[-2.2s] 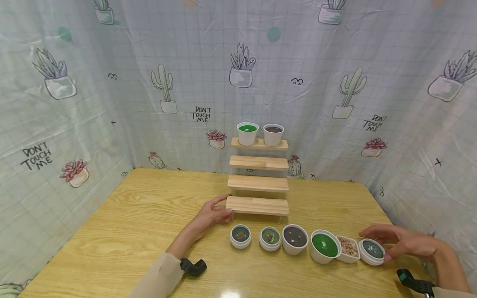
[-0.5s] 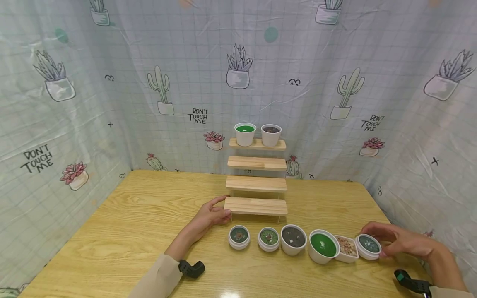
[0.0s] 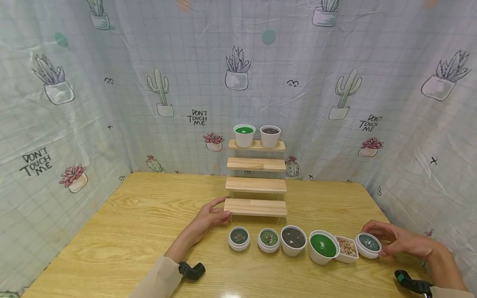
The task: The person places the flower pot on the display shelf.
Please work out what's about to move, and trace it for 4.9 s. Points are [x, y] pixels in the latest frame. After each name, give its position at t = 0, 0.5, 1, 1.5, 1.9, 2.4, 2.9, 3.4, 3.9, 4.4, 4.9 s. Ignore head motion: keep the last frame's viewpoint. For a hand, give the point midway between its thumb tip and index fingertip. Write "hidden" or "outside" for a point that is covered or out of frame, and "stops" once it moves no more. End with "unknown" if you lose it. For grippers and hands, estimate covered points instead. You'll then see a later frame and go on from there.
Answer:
small round white pot with blue-green filling: [367, 245] [367, 243] [366, 235] [365, 229] [364, 226] [361, 220] [358, 217] [352, 214] [344, 212] [341, 210] [340, 209]
right hand: [371, 243] [370, 240] [367, 228] [366, 225] [365, 223] [363, 218] [358, 215] [352, 212] [345, 211] [341, 209] [339, 208]

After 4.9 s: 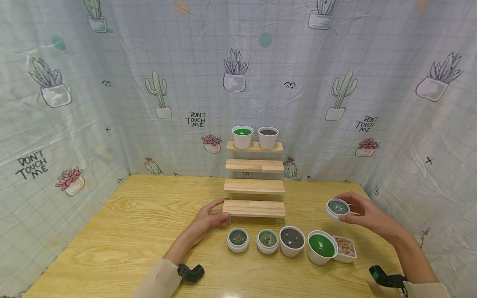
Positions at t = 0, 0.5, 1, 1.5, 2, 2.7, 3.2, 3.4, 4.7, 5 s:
small round white pot with blue-green filling: [338, 209] [333, 207] [328, 205] [323, 201] [313, 192] [294, 180] [278, 170] [271, 167] [247, 158] [243, 158]
right hand: [337, 208] [333, 206] [327, 204] [322, 200] [310, 190] [292, 179] [276, 170] [269, 167] [246, 157] [241, 158]

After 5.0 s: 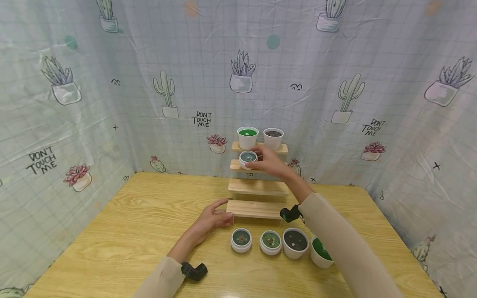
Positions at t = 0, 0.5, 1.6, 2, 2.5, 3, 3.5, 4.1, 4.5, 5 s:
right hand: [246, 158] [245, 158] [247, 157] [247, 158] [248, 159] [260, 158] [277, 167] [308, 185] [327, 199] [338, 213]

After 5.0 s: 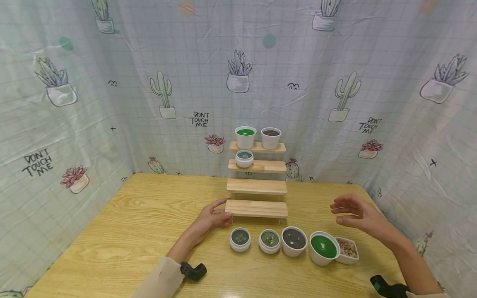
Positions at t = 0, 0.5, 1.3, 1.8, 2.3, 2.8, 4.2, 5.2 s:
square white pot with pebbles: [347, 251] [347, 251] [347, 250] [346, 248] [345, 246] [346, 244] [346, 228] [337, 225]
right hand: [335, 211] [340, 227] [343, 241] [344, 245] [344, 248] [344, 245] [346, 226] [337, 221]

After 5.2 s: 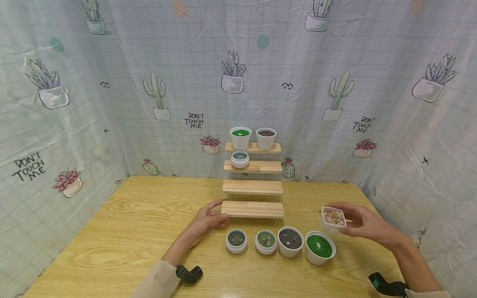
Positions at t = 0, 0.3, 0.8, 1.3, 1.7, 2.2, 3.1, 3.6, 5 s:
square white pot with pebbles: [333, 219] [331, 218] [326, 214] [319, 207] [313, 201] [305, 194] [297, 183] [289, 175] [273, 161]
right hand: [333, 217] [330, 216] [325, 213] [317, 206] [312, 200] [304, 193] [295, 182] [287, 174] [273, 160]

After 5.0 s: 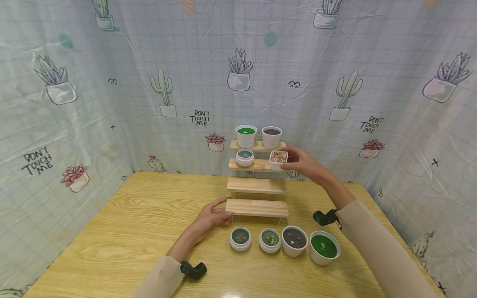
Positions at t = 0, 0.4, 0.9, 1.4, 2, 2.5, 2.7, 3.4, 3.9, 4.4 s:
right hand: [278, 158] [275, 157] [276, 155] [275, 155] [275, 155] [276, 156] [277, 156] [276, 155] [285, 159] [297, 171]

